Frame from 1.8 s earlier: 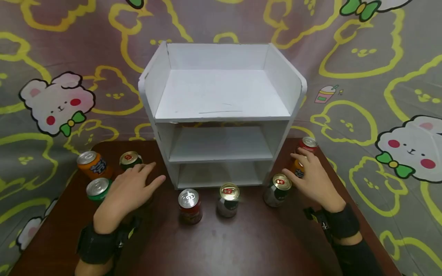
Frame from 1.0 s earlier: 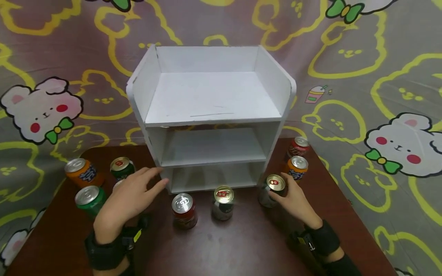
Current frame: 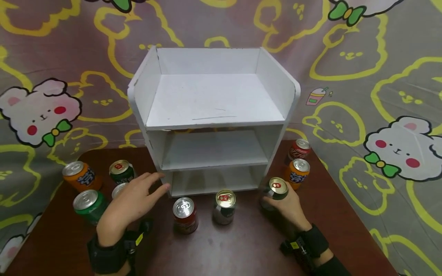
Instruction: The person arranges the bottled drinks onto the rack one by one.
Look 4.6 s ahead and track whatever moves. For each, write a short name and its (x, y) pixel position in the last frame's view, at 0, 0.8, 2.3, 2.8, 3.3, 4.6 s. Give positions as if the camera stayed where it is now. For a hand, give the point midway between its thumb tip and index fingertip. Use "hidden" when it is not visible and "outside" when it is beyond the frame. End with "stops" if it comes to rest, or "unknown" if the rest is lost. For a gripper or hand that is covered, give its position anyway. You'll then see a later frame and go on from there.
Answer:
green and white kvass can: (274, 194) (274, 185) (246, 115) (237, 102) (232, 94) (206, 89)
left hand: (167, 180) (173, 188) (177, 192) stops
right hand: (271, 190) (268, 182) (240, 110) (230, 93) (226, 85) (199, 101)

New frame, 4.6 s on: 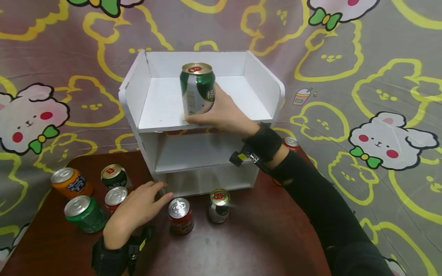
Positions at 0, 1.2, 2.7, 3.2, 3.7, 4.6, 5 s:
green and white kvass can: (198, 92) (168, 93) (159, 92) (158, 91) (154, 91) stops
right hand: (191, 103) (163, 105) (158, 102) (156, 102) (153, 103) stops

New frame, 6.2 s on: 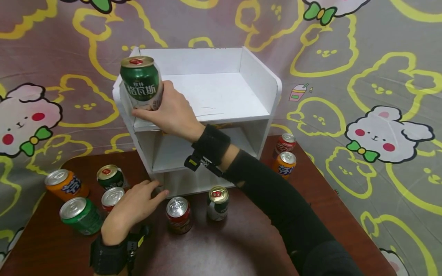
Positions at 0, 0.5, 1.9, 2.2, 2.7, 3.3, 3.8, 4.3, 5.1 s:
green and white kvass can: (218, 203) (218, 203) (218, 203) (218, 202) (217, 200) (217, 199) (217, 198) (226, 187) (237, 137)
right hand: (144, 101) (167, 106) (212, 196) (210, 197) (211, 198) (210, 197) (210, 201) (218, 188) (228, 134)

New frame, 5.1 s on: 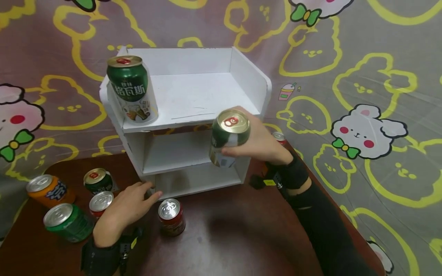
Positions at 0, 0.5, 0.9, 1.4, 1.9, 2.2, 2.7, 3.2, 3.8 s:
green and white kvass can: (229, 137) (224, 105) (218, 94) (212, 90) (205, 87) (202, 86) (200, 86) stops
right hand: (220, 134) (220, 93) (215, 81) (206, 77) (196, 88) stops

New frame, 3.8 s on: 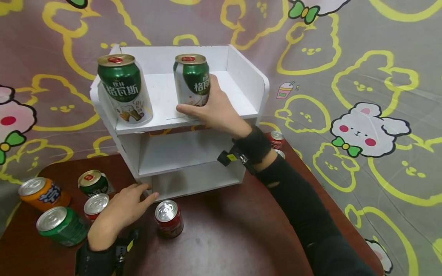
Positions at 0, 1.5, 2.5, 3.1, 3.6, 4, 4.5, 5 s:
green and white kvass can: (192, 85) (186, 85) stops
left hand: (154, 192) (153, 192) (154, 192) (154, 193) (154, 193) (153, 194) (157, 199) (166, 209)
right hand: (189, 90) (183, 91) (184, 92) (181, 93) (182, 92) (221, 127) (226, 190) (227, 192)

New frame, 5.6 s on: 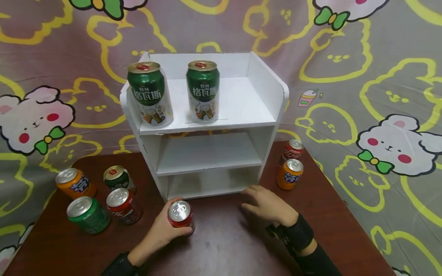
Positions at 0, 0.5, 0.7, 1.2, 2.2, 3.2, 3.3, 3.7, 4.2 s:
red Coca-Cola can: (182, 218) (184, 217) (188, 217) (205, 198) (253, 122) (258, 97) (258, 96) (256, 92) (255, 91)
left hand: (187, 214) (190, 215) (195, 216) (213, 193) (264, 112) (267, 83) (267, 82) (265, 76) (256, 92)

